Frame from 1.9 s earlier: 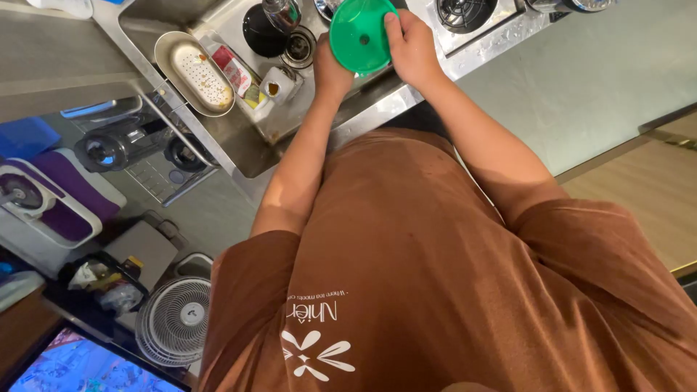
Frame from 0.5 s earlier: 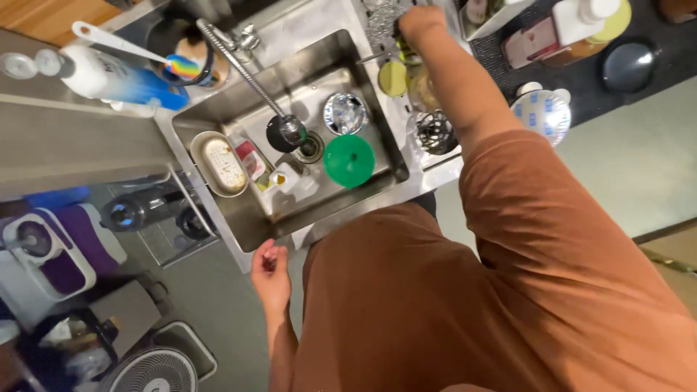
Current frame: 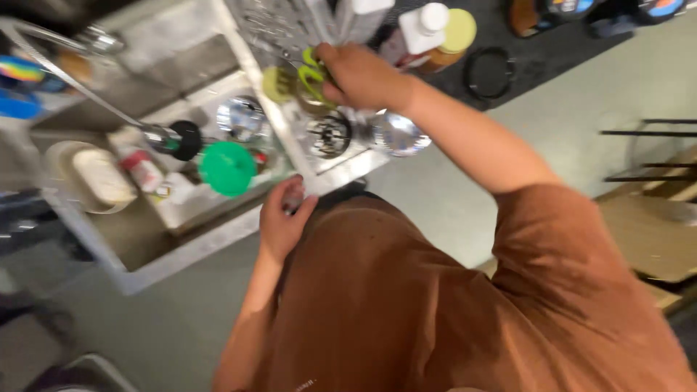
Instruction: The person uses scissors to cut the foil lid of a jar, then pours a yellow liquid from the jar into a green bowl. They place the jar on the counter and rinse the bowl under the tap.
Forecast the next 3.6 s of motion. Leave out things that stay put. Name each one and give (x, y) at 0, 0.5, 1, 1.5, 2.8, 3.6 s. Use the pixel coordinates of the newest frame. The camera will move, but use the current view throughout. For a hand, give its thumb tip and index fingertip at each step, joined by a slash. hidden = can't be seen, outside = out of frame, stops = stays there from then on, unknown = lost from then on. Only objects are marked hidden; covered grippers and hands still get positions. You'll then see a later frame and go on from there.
scissors with lime-green handles: (313, 72) (415, 202) (389, 176) (373, 158) (399, 195) (374, 208)
jar with blue-printed foil lid: (399, 131) (340, 161) (344, 158) (344, 157) hidden (340, 173)
left hand: (312, 199)/(297, 179) (346, 193)/(310, 132) (352, 188)/(312, 140) (351, 185)/(313, 142) unknown
right hand: (327, 87)/(325, 60) (421, 211)/(424, 192) (407, 185)/(419, 171) (407, 166)/(405, 159) (394, 206)/(411, 206) (368, 196)/(370, 215)

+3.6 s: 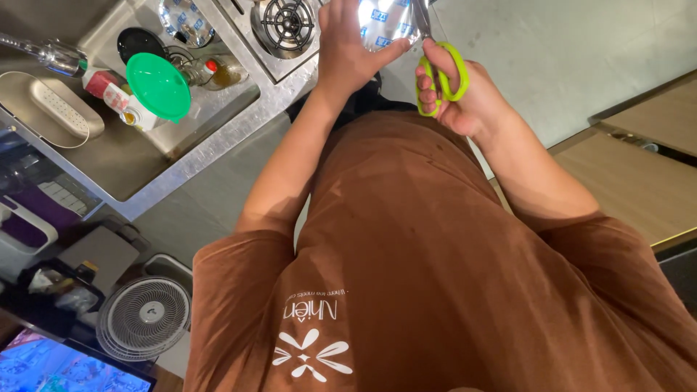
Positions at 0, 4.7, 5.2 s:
scissors with lime-green handles: (435, 60) (426, 38) (433, 47)
jar with blue-printed foil lid: (387, 22) hidden (356, 31)
right hand: (428, 42)/(428, 71) (429, 56)/(445, 37) (413, 56)/(441, 53)

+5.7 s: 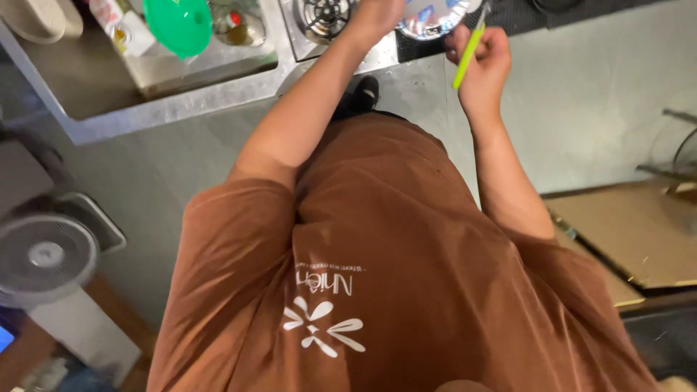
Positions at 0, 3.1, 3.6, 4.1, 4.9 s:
scissors with lime-green handles: (475, 39) hidden hidden (426, 45) (392, 76)
jar with blue-printed foil lid: (433, 14) hidden (366, 15) (361, 19) (361, 29)

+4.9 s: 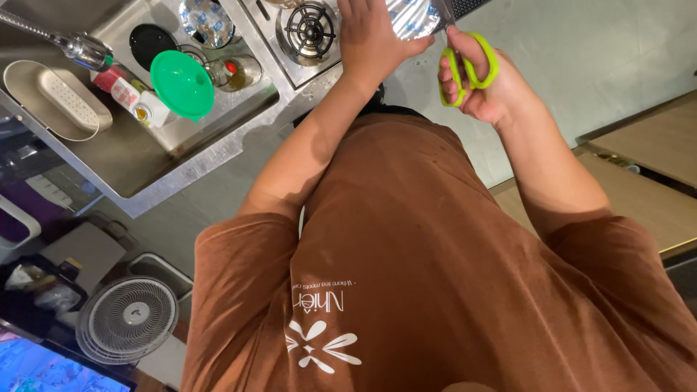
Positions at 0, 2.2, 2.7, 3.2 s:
scissors with lime-green handles: (461, 49) (449, 61) (435, 63) (444, 67)
jar with blue-printed foil lid: (413, 15) hidden hidden (390, 26)
right hand: (453, 29)/(453, 62) (440, 41)/(444, 74) (422, 55)/(426, 79) (452, 51)/(438, 88)

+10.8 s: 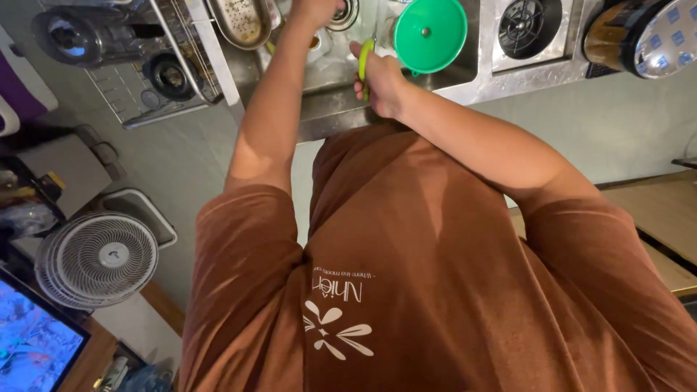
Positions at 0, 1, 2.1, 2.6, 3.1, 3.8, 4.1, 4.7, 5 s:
scissors with lime-green handles: (367, 52) (375, 49) (387, 100) hidden hidden hidden hidden hidden hidden
jar with blue-printed foil lid: (651, 36) (651, 36) (651, 36) (651, 36) (651, 36) (651, 36) (533, 73) (558, 102) (570, 100)
left hand: (347, 7)/(338, 9) outside/(366, 9) outside outside outside (474, 144)/(482, 84) (520, 105)/(540, 38) (521, 134)/(543, 85) (523, 135)/(540, 86)
right hand: (354, 48)/(355, 66) (373, 44)/(363, 62) (391, 105)/(406, 123) unknown

